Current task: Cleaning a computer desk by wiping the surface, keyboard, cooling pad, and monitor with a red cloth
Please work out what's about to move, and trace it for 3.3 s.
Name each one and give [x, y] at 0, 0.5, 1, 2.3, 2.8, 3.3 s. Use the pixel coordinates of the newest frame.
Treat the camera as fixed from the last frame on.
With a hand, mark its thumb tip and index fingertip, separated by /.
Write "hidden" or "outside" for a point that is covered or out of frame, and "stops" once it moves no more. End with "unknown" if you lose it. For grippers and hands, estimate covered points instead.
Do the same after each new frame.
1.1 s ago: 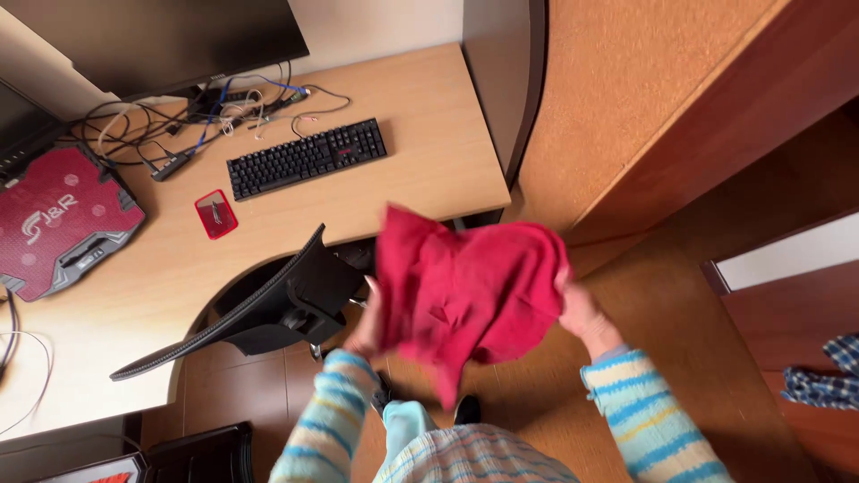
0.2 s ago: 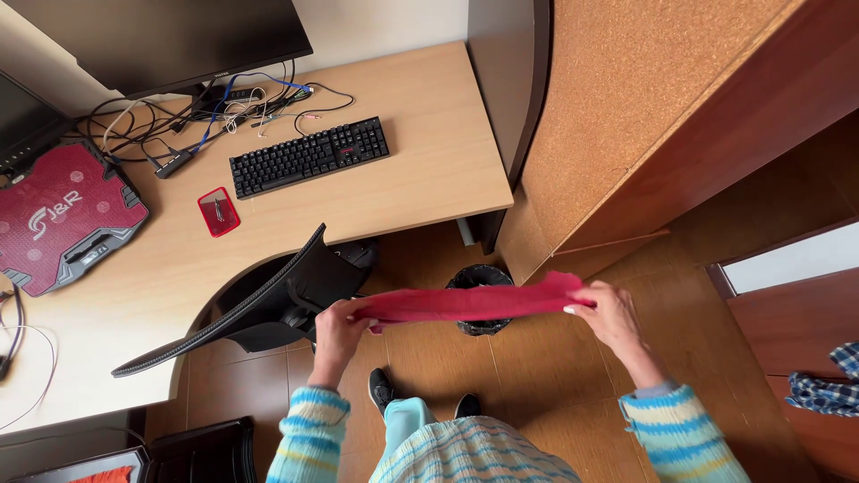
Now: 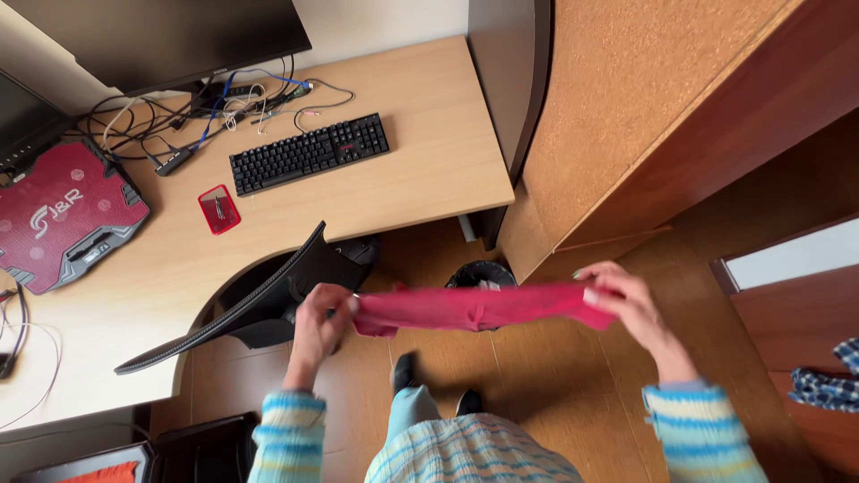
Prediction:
red cloth: [476, 307] [461, 288] [449, 252] [435, 173] [440, 180] [426, 198]
left hand: [355, 301]/[353, 303] [474, 287]/[492, 272] [402, 200]/[404, 201] [441, 196]/[428, 169] [443, 210]/[425, 178] [521, 348]/[522, 350]
right hand: [581, 298]/[589, 303] [465, 278]/[466, 273] [494, 213]/[498, 202] [440, 201]/[436, 177] [497, 280]/[497, 284] [589, 425]/[587, 416]

